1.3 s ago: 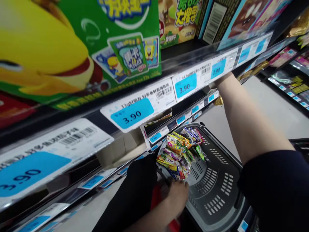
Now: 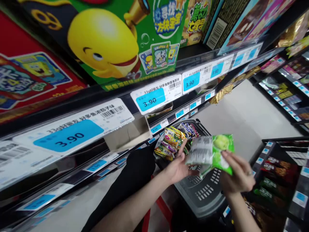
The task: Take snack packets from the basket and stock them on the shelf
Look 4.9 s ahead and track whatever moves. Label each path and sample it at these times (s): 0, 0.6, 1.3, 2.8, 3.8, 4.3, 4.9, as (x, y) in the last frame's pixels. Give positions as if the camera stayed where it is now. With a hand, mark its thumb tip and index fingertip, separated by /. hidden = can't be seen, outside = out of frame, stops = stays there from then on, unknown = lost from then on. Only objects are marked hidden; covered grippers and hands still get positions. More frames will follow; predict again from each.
green gummy candy packet: (211, 152) outside outside outside hidden hidden hidden
green gummy candy packet: (205, 168) outside hidden hidden hidden hidden hidden
left hand: (188, 155)/(191, 144) outside/(207, 210) outside outside/(193, 226) unknown
right hand: (226, 156)/(227, 154) outside outside outside unknown

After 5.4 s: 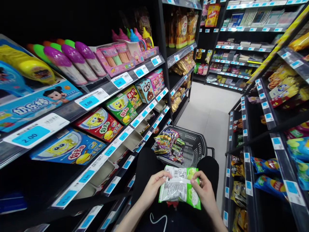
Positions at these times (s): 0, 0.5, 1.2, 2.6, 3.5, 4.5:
green gummy candy packet: (180, 186) (180, 186) (179, 182) (176, 142) hidden hidden
green gummy candy packet: hidden (178, 205) (175, 210) (164, 167) (173, 177) (170, 187)
left hand: (167, 178)/(171, 180) (169, 189)/(174, 179) (167, 181)/(170, 193) (159, 173)/(161, 165) (169, 182)/(167, 173) (158, 187)/(159, 189)
right hand: (192, 179)/(195, 181) (199, 195)/(191, 181) (190, 189)/(193, 196) (177, 145)/(177, 147) (182, 180)/(180, 176) (181, 180)/(182, 184)

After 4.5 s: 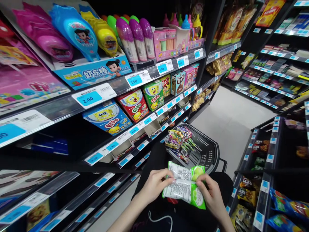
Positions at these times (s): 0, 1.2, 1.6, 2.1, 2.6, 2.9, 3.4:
green gummy candy packet: (184, 184) (187, 195) (187, 195) (183, 180) (185, 175) (183, 179) (187, 175)
left hand: (174, 180)/(173, 182) (171, 196)/(170, 190) (168, 183)/(170, 184) (167, 174)/(162, 186) (171, 168)/(170, 177) (172, 167)/(170, 170) (173, 170)/(173, 172)
right hand: (198, 182)/(197, 186) (199, 182)/(200, 182) (207, 188)/(204, 187) (195, 182)/(194, 192) (197, 181)/(194, 186) (201, 187)/(196, 176) (198, 182)/(197, 181)

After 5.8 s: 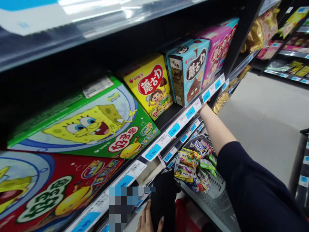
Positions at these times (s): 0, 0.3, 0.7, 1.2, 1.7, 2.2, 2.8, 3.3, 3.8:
green gummy candy packet: hidden hidden (208, 140) outside outside hidden hidden hidden hidden

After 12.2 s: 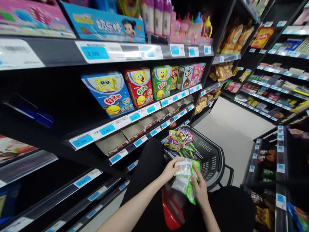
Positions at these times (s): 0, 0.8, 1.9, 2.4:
bunch of green candy packets: (185, 178) (185, 171) stops
left hand: (181, 168)/(184, 161) (176, 159)/(175, 162) (179, 162)/(177, 164) (178, 161)/(176, 164)
right hand: (192, 176)/(194, 165) (197, 170)/(197, 162) (196, 176)/(197, 166) (196, 174)/(196, 168)

